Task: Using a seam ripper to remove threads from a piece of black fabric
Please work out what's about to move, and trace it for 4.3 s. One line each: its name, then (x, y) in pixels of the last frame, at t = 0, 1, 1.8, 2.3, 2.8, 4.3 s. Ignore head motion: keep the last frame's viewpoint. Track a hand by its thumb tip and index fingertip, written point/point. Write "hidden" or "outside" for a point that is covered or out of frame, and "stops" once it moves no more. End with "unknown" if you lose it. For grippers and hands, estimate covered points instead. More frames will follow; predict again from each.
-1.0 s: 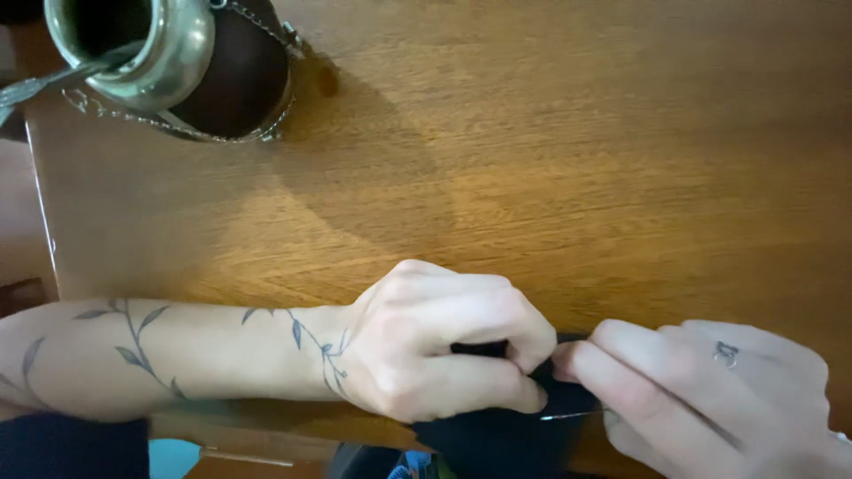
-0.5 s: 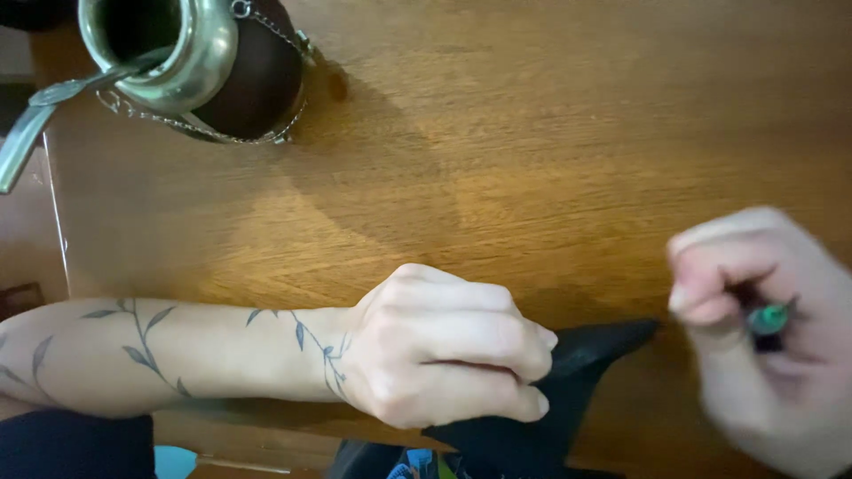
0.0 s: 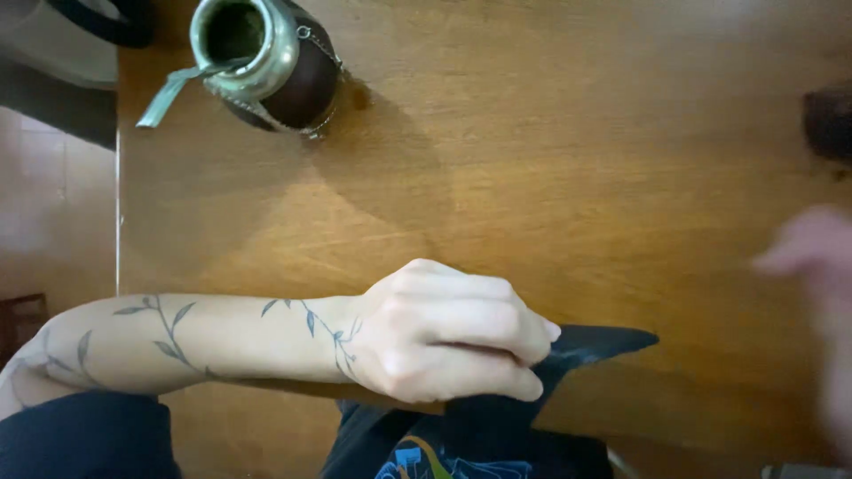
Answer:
black fabric piece: (526, 379) outside (567, 388) (618, 337) (601, 353) (601, 340)
green seam ripper: (646, 364) outside (782, 275) (790, 296) (798, 274) (782, 302)
left hand: (520, 369)/(532, 378) outside (591, 381)/(564, 382) (700, 348)/(650, 339) (672, 337)/(646, 340) (635, 293)/(634, 312)
right hand: (774, 322)/(720, 298) outside (722, 263)/(730, 267) (663, 303)/(666, 288) (731, 269)/(727, 293) (756, 248)/(750, 237)

